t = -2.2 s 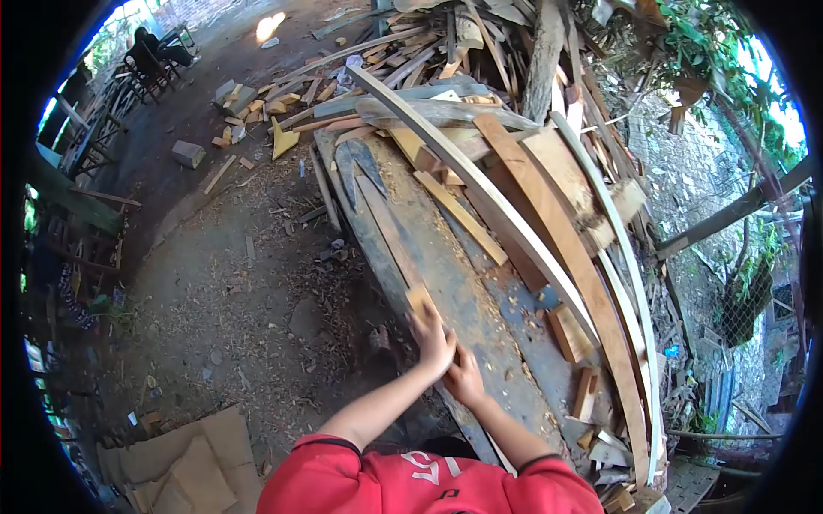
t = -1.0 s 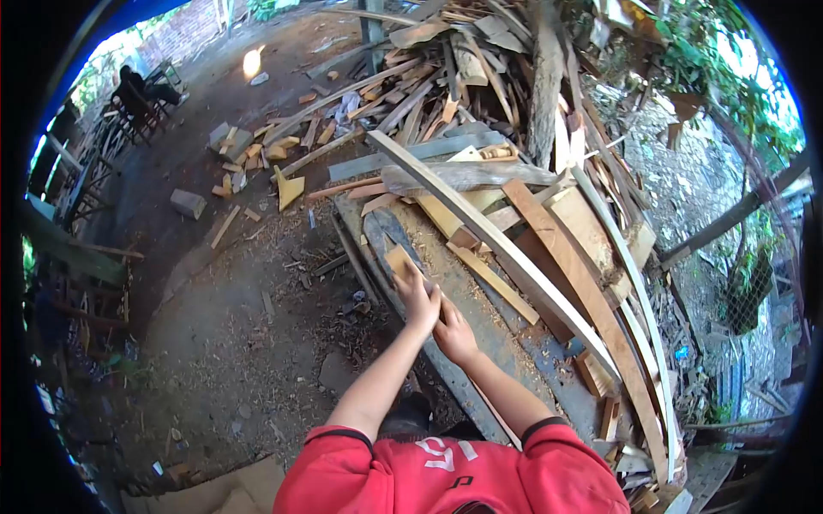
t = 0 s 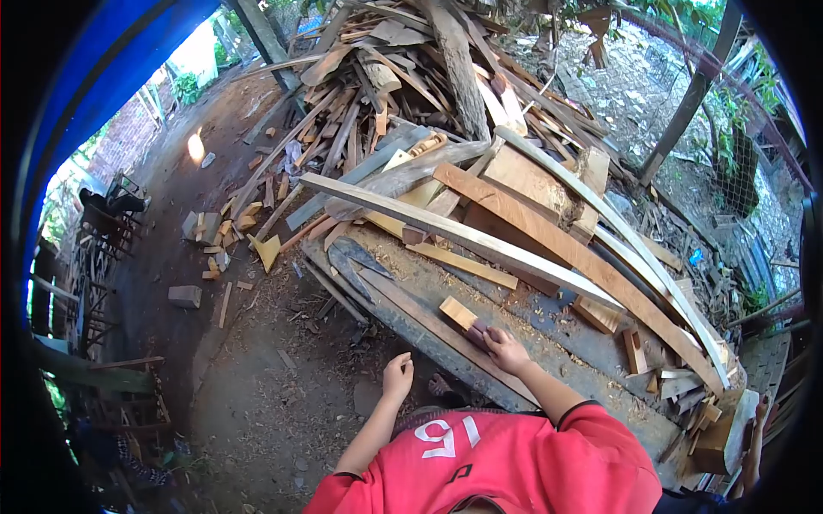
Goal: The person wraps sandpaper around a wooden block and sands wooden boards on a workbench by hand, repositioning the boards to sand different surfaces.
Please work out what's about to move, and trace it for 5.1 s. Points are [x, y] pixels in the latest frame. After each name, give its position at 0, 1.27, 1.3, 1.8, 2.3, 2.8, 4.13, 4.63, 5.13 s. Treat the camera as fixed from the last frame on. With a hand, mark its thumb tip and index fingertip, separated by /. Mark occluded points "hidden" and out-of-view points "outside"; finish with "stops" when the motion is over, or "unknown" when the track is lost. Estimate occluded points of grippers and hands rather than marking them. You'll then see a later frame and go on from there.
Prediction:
long reddish-brown wooden board: [486, 361] [479, 362] [479, 363] [498, 375] [509, 375] [469, 334] hidden hidden hidden
left hand: [409, 361]/[407, 353] [416, 363]/[415, 355] [416, 364]/[415, 355] [425, 342]/[431, 342] [433, 344]/[441, 345] [391, 309]/[430, 301] unknown
right hand: [492, 354]/[484, 334] [488, 384]/[487, 356] [487, 384]/[487, 356] [507, 390]/[518, 376] [526, 397]/[534, 379] [528, 391]/[533, 369] unknown

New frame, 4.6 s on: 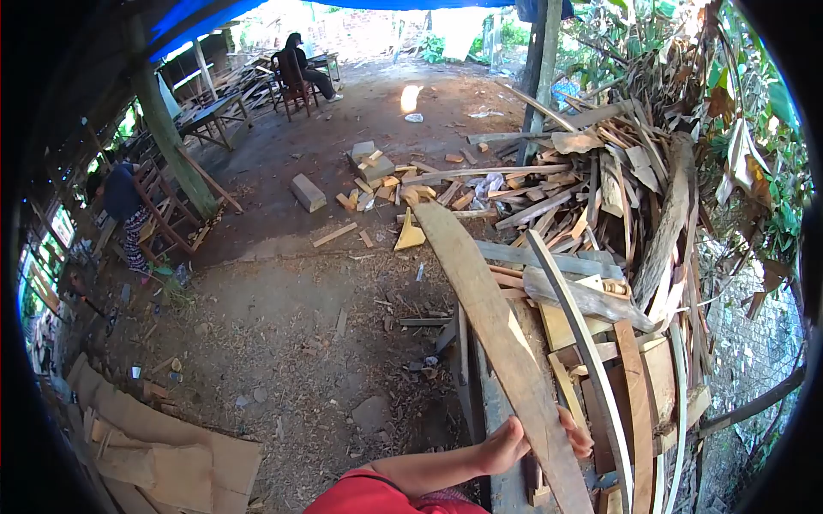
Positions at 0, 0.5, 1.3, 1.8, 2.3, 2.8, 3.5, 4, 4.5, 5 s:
wooden sanding block wrapped in dark sandpaper: [536, 478] [536, 478] [536, 478] [536, 478] [536, 478] [536, 478] [536, 478] [542, 464] stops
long reddish-brown wooden board: hidden hidden [543, 421] [557, 431] [569, 444] [578, 454] stops

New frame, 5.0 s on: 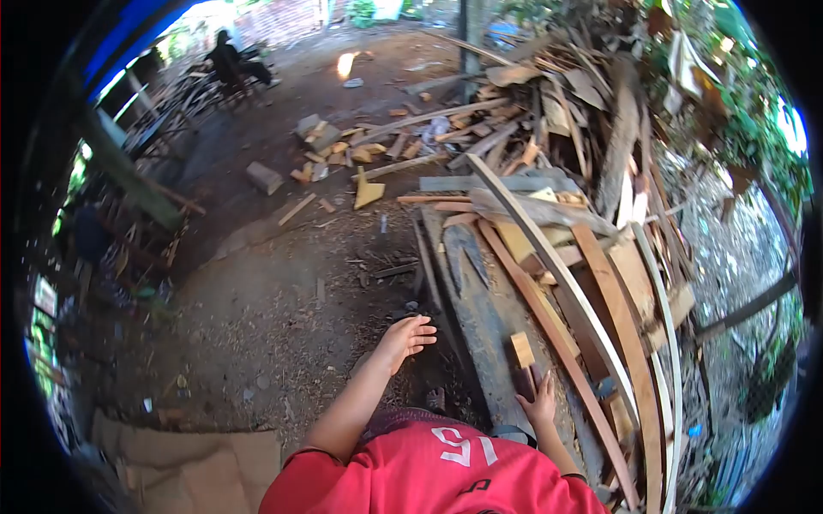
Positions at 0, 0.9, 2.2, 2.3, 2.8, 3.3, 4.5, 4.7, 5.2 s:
wooden sanding block wrapped in dark sandpaper: [530, 374] hidden [508, 386] [514, 403] [559, 443] stops
short yellowish wooden slat: [550, 315] [550, 315] [550, 315] [550, 315] [550, 315] [552, 319] [536, 337] [523, 335] [502, 334]
left hand: [417, 316]/[429, 321] [361, 338]/[372, 339] [513, 381]/[496, 353] [527, 399]/[511, 371] [525, 420]/[513, 390] [519, 420]/[505, 372] stops

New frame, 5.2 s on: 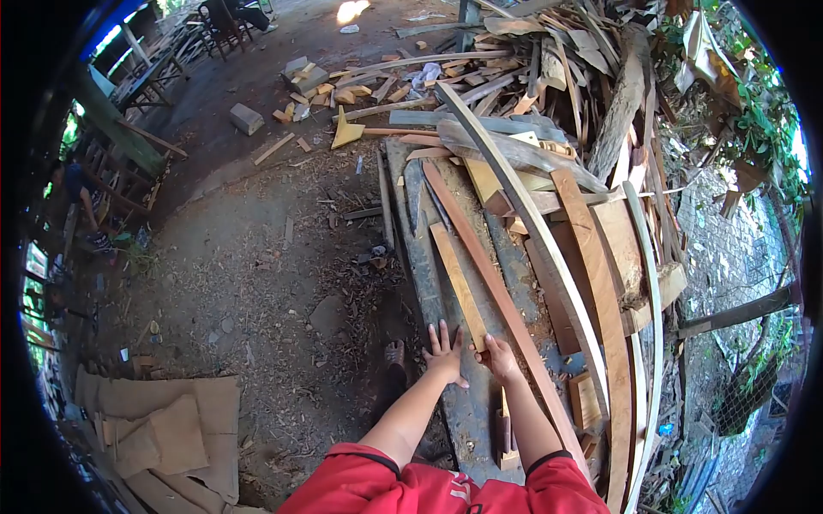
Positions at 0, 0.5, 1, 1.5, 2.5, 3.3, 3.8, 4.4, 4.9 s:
short yellowish wooden slat: [459, 284] [448, 253] stops
right hand: [487, 334]/[474, 341] [470, 298]/[462, 312] [473, 296]/[464, 314] [472, 296]/[467, 314] [463, 303]/[472, 295] [462, 305]/[477, 292] [459, 309]/[478, 291] stops

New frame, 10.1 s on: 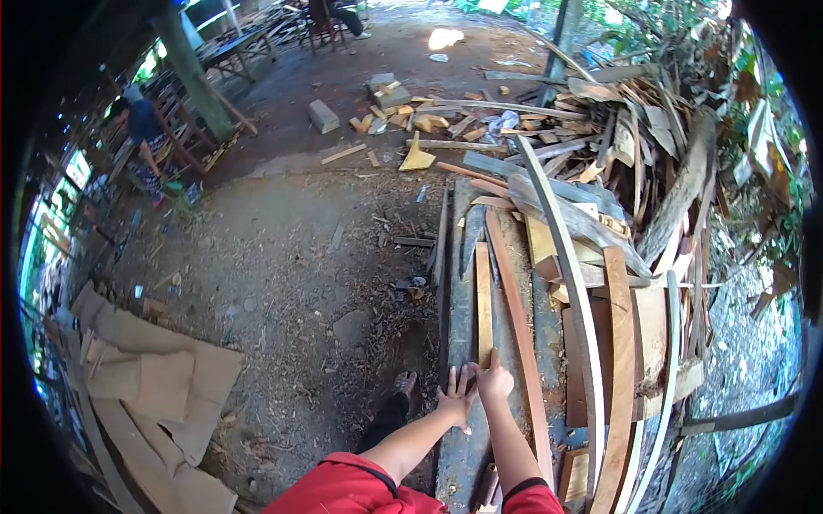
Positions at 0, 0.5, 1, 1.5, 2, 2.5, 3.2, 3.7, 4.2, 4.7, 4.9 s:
wooden sanding block wrapped in dark sandpaper: [490, 487] [490, 487] [505, 482] [500, 486] [490, 452] [487, 281] [486, 398] [486, 363] [498, 352] [512, 357] [511, 349]
left hand: [466, 434]/[478, 379] [468, 433]/[479, 377] [469, 434]/[480, 376] [469, 441]/[471, 400] [503, 435]/[484, 393] [502, 304]/[491, 272] [500, 394]/[491, 354] [501, 374]/[501, 333] [512, 372]/[511, 328] [520, 363]/[518, 318] [516, 341]/[507, 299]
right hand: [474, 366]/[496, 349] [486, 386]/[508, 368] [480, 497]/[519, 489] [478, 493]/[508, 483] [469, 460]/[485, 448] [482, 337]/[488, 321] [472, 425]/[483, 413] [470, 401]/[480, 389] [475, 402]/[491, 386] [480, 408]/[509, 388] [484, 414]/[525, 400]

